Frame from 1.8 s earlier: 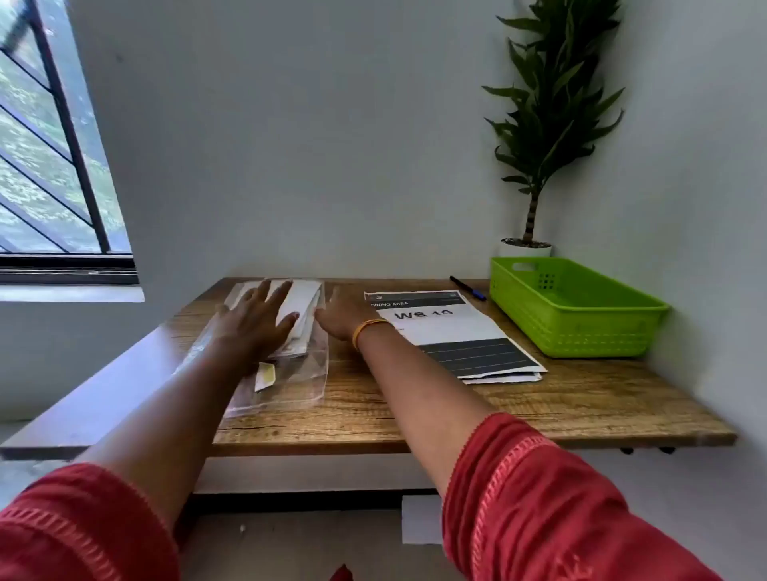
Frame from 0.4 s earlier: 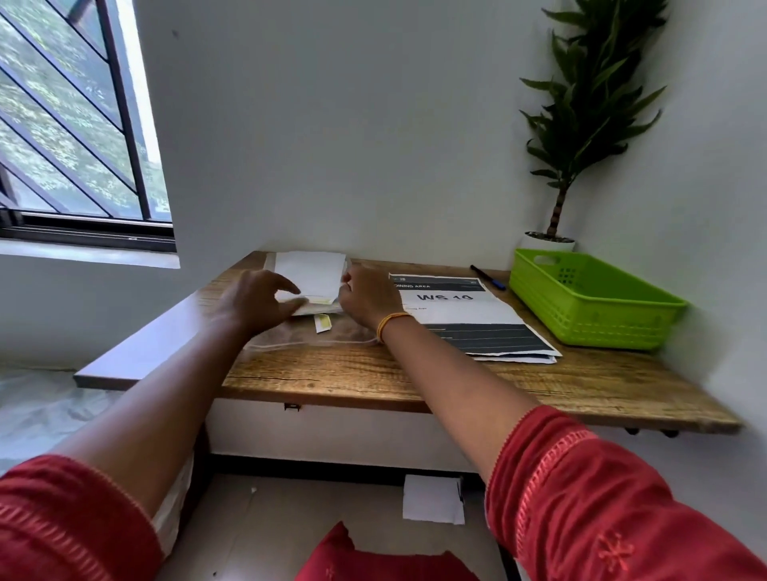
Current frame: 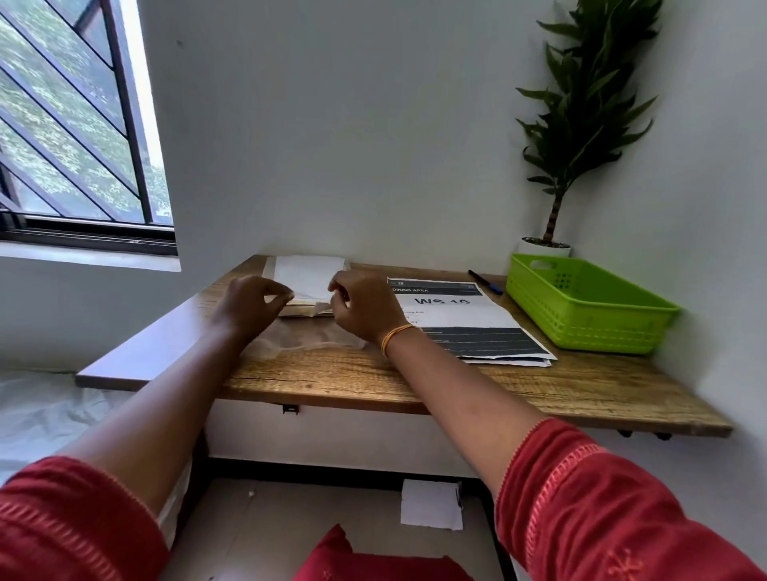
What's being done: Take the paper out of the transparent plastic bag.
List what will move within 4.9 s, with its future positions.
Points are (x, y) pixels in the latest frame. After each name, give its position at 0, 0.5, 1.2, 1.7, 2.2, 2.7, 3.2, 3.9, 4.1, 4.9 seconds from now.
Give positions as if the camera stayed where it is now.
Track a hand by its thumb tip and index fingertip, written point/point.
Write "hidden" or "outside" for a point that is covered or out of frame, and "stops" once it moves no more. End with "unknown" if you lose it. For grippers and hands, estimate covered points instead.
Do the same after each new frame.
white envelope: hidden hidden hidden (304, 280) (305, 288) (310, 283) (320, 308) (378, 319) (391, 322) (396, 300)
left hand: (288, 295)/(286, 291) (290, 277)/(290, 272) (297, 284)/(294, 278) (275, 308)/(282, 267) (273, 305)/(279, 274) (304, 308)/(308, 296) (296, 338)/(310, 307) (299, 328)/(305, 309) (297, 324)/(305, 310) (305, 318)/(293, 308)
right hand: (341, 292)/(335, 290) (313, 301)/(313, 283) (321, 308)/(319, 309) (319, 298)/(318, 296) (320, 319)/(326, 315) (352, 289)/(355, 285) (352, 329)/(349, 319) (449, 325)/(438, 324) (469, 323)/(458, 324) (472, 305)/(464, 309)

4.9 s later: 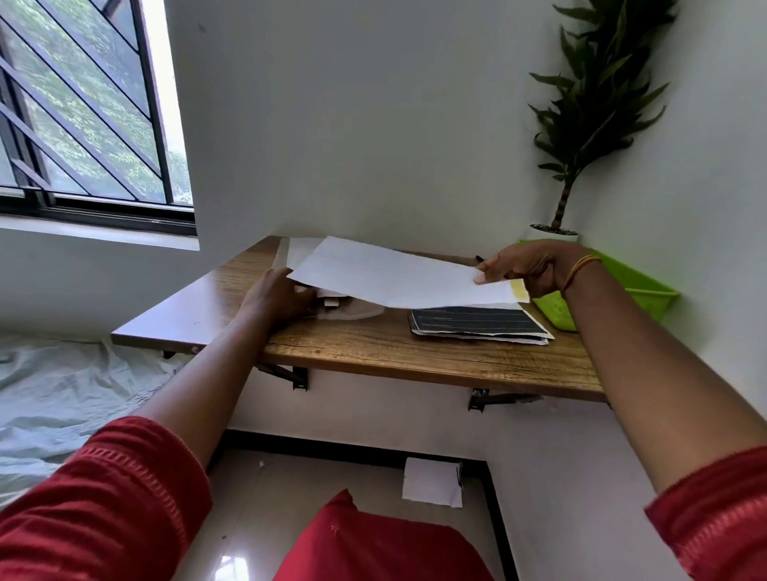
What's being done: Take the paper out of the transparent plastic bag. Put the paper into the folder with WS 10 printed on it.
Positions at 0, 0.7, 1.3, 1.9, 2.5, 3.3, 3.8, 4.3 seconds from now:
white envelope: (401, 276) (352, 259) (331, 267) (327, 263) (315, 260) stops
printed sheet marked WS 19: (470, 314) (470, 314) (470, 314) (470, 314) (467, 283) (443, 265) (432, 284) (430, 287)
left hand: (316, 291)/(305, 282) (337, 254)/(325, 263) (351, 277)/(355, 271) (337, 283)/(346, 273) (372, 271)/(372, 277) (371, 242)/(379, 252) (367, 277)/(372, 252) (371, 278)/(372, 267)
right hand: (474, 283)/(466, 286) (387, 257)/(395, 264) (372, 285)/(371, 281) (400, 299)/(417, 296) (417, 303)/(423, 290) (416, 272)/(418, 267) (423, 310)/(422, 305) (414, 293)/(420, 283)

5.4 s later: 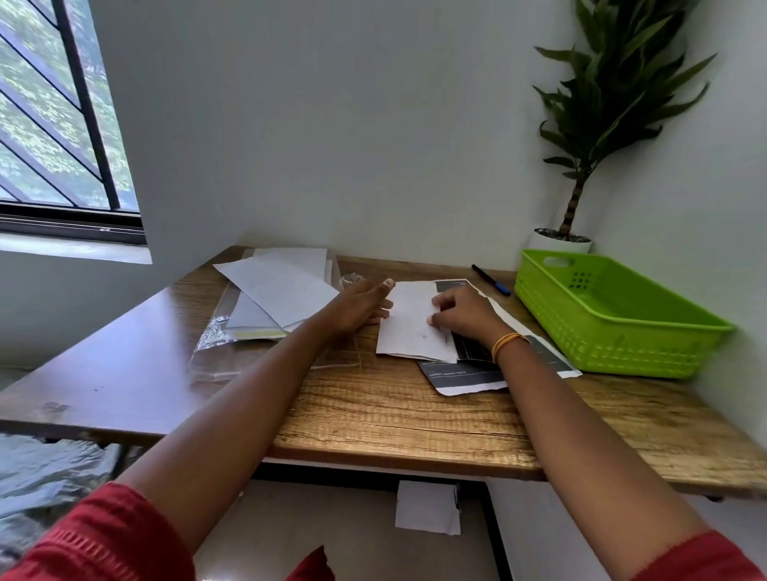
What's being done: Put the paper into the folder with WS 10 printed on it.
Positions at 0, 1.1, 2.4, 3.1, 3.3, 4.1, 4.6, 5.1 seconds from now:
white envelope: (278, 287) (278, 287) (278, 287) (277, 283) (274, 281) (274, 276) (276, 276) (290, 276)
printed sheet marked WS 19: (425, 321) (416, 325) (437, 326) (416, 315) (408, 318) (375, 318) (367, 343) (366, 342)
left hand: (393, 282)/(392, 291) (388, 299)/(381, 291) (413, 332)/(422, 313) (335, 324)/(331, 303) (324, 321)/(323, 301) (319, 294)/(321, 298) (322, 296)/(322, 292) (328, 297)/(329, 292)
right hand: (427, 319)/(432, 304) (412, 314)/(421, 300) (445, 314)/(459, 306) (412, 311)/(429, 309) (403, 318)/(411, 315) (376, 327)/(367, 345) (357, 309)/(368, 314) (355, 311)/(371, 316)

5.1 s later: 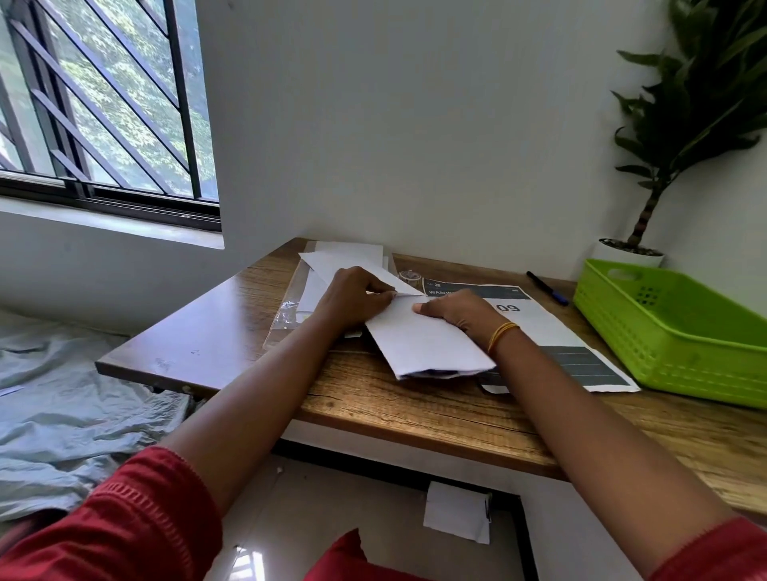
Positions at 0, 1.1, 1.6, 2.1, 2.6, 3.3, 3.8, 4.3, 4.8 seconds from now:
white envelope: (355, 268) (353, 265) (348, 265) (338, 264) (365, 277) (360, 278) stops
printed sheet marked WS 19: (422, 337) (394, 300) (398, 297) (387, 284) hidden hidden hidden hidden hidden
left hand: (389, 291)/(390, 287) (383, 285)/(380, 286) (380, 284)/(378, 285) (384, 285)/(380, 284) (388, 295)/(386, 290) (376, 319)/(370, 299) (369, 320)/(384, 307) (355, 322)/(365, 307) (365, 323)/(365, 300)
right hand: (414, 306)/(429, 313) (402, 304)/(405, 304) (405, 310)/(404, 309) (390, 296)/(384, 287) (422, 305)/(409, 284) (398, 309)/(407, 315) (390, 316)/(386, 311) (400, 317)/(409, 333) (402, 310)/(409, 292)

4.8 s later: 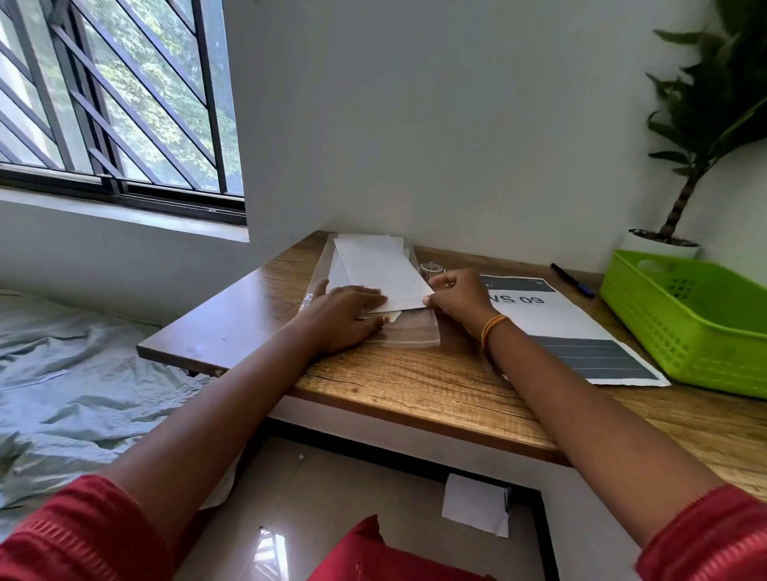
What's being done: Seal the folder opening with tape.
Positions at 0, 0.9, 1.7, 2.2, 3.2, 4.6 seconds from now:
white envelope: (381, 273) (471, 322) (459, 325) (459, 325) (459, 325) (465, 320)
small tape roll: (431, 271) (431, 271) (451, 254) (448, 255) (447, 268) (450, 284)
left hand: (387, 314)/(386, 292) (419, 271)/(426, 261) (445, 265)/(437, 244) (439, 269)/(434, 238) (438, 270)/(449, 254) (527, 336)/(532, 318)
right hand: (423, 301)/(430, 284) (529, 281)/(531, 281) (450, 263)/(448, 263) (455, 267)/(465, 253) (457, 262)/(457, 260) (573, 329)/(573, 326)

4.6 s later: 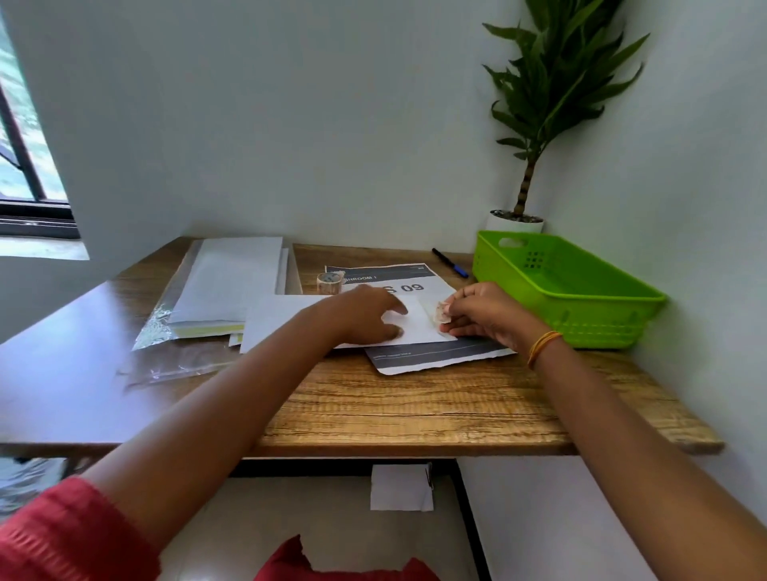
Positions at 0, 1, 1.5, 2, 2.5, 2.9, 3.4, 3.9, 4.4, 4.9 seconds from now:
white envelope: (342, 320) (379, 277) (391, 323) (403, 331) (403, 331) (403, 331) (403, 331) (403, 331) (397, 325) (390, 291)
small piece of tape: (442, 313) hidden hidden (312, 307) (313, 316) (313, 317) (314, 322) (313, 311) (312, 312) (328, 242)
left hand: (403, 326)/(409, 307) (338, 243)/(338, 228) (306, 305)/(304, 295) (290, 305)/(308, 297) (307, 310)/(306, 305) (314, 319)/(310, 313) (302, 319)/(308, 309) (307, 305)/(304, 297) (308, 321)/(302, 301) (298, 246)/(298, 252)
right hand: (445, 312)/(444, 309) (415, 251)/(417, 250) (412, 297)/(410, 301) (316, 309)/(319, 308) (312, 312)/(311, 310) (315, 315)/(316, 308) (323, 320)/(315, 312) (322, 307)/(316, 304) (332, 322)/(332, 301) (342, 249)/(344, 254)

